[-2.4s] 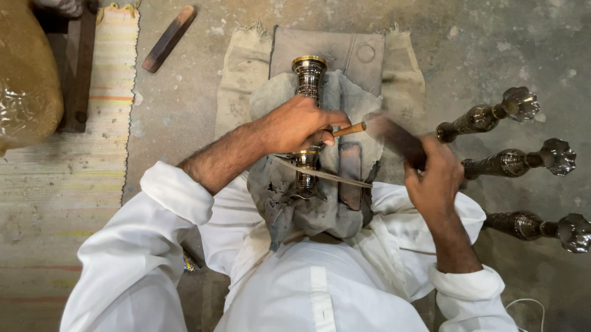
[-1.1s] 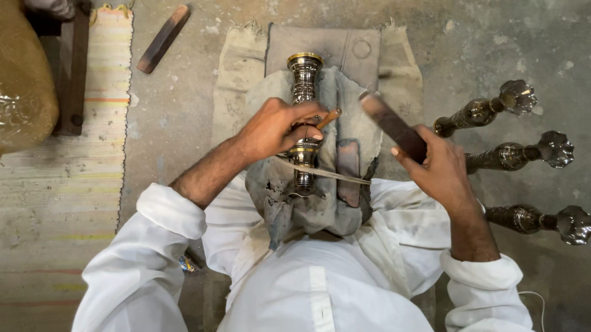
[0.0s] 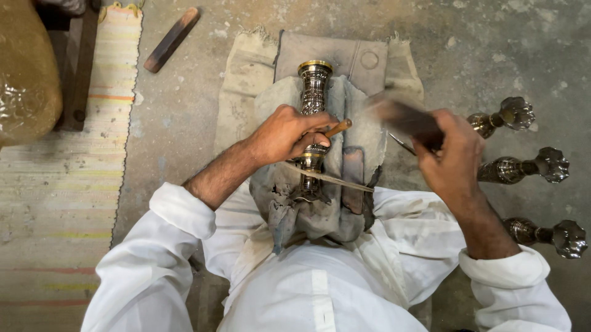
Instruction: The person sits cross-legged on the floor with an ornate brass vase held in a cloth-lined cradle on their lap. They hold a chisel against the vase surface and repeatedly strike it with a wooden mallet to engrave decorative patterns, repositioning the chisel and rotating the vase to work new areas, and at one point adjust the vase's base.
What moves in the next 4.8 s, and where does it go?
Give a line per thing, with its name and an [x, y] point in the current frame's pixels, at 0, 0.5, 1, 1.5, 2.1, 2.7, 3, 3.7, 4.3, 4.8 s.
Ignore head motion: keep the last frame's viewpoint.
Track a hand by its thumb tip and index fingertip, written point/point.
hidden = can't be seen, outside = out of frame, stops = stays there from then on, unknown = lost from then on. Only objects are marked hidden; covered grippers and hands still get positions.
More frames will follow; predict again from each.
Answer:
dark wooden mallet stick: [423, 126] [450, 116] [428, 141] [434, 132] [418, 113] [427, 116] [420, 114] [426, 102] [401, 93] [419, 87]
small orange-handled chisel: [333, 131] [335, 132] [334, 133] [325, 120] [317, 126] [316, 128] [316, 128] [316, 120] [302, 127] [296, 127]
left hand: [324, 141]/[333, 126] [325, 143]/[336, 126] [323, 138]/[336, 124] [324, 134]/[328, 110] [307, 137]/[319, 118] [305, 138]/[318, 118] [306, 138]/[319, 121] [311, 134]/[319, 109] [301, 136]/[301, 117] [301, 137]/[300, 120]
right hand: [415, 135]/[427, 121] [418, 137]/[432, 122] [422, 142]/[432, 129] [425, 141]/[420, 121] [417, 118]/[416, 103] [417, 118]/[415, 103] [413, 122]/[416, 104] [418, 109]/[418, 89] [400, 106]/[396, 83] [403, 99]/[392, 74]

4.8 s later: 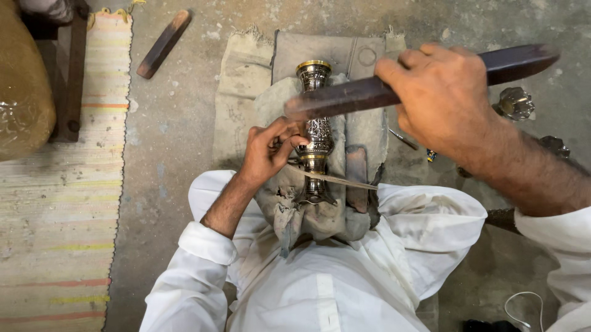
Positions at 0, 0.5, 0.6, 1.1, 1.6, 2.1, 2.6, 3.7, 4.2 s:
dark wooden mallet stick: [420, 83] [404, 77] [427, 85] [421, 85] [435, 81] [403, 137] [416, 115] [439, 95] [420, 102]
small orange-handled chisel: [297, 128] [302, 127] [301, 128] [298, 124] [290, 114] [334, 103] [350, 107] stops
left hand: [303, 138]/[301, 121] [298, 137]/[301, 119] [296, 135]/[301, 119] [300, 135]/[302, 116] [298, 124]/[295, 107] [335, 124]/[332, 100] [345, 128]/[348, 99] stops
right hand: [405, 96]/[393, 71] [405, 98]/[399, 70] [405, 97]/[394, 74] [409, 97]/[396, 73] [413, 96]/[397, 72] [389, 157]/[391, 142] [410, 134]/[416, 113] [420, 120]/[430, 101] [419, 121]/[426, 102]

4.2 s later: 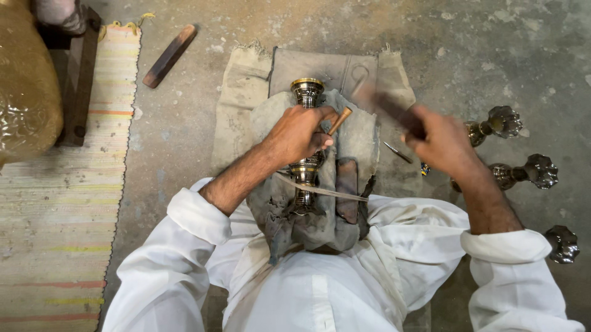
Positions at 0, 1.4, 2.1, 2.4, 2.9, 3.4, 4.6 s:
dark wooden mallet stick: [406, 120] [410, 120] [410, 106] [409, 118] [410, 113] [405, 96] [395, 91]
small orange-handled chisel: [337, 124] [332, 124] [325, 123] [323, 125] [319, 124] [314, 123] [300, 125]
left hand: [331, 142]/[332, 118] [326, 143]/[329, 123] [322, 142]/[325, 120] [319, 142]/[322, 121] [316, 143]/[319, 120] [312, 141]/[317, 116] [300, 142]/[302, 124]
right hand: [405, 138]/[412, 120] [403, 131]/[414, 118] [402, 124]/[415, 108] [404, 127]/[409, 110] [404, 121]/[403, 103] [403, 112]/[406, 95] [391, 103]/[380, 79]

